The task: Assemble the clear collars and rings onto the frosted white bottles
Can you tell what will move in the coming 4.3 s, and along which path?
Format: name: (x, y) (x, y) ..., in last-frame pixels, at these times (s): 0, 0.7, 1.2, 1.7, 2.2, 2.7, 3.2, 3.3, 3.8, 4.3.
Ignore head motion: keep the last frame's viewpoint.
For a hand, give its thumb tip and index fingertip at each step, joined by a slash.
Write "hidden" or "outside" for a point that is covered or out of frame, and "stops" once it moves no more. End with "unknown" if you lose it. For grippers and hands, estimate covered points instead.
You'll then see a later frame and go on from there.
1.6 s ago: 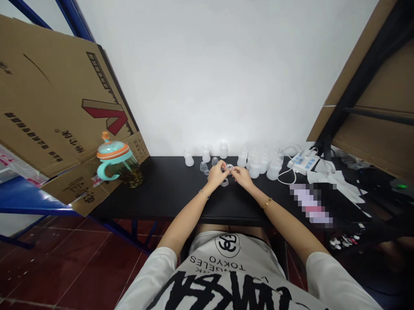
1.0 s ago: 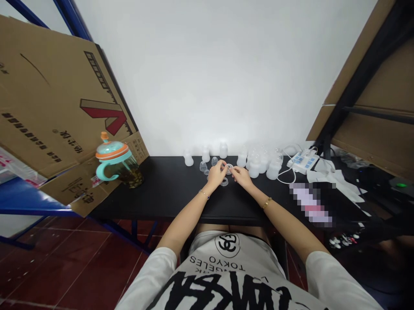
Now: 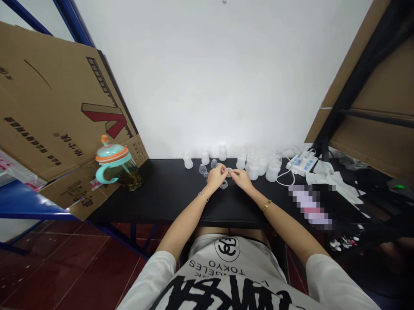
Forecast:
right hand: (229, 171)/(232, 178) (229, 170)/(229, 172) (229, 170)/(230, 173) (232, 171)/(230, 168) (230, 172)/(232, 171) stops

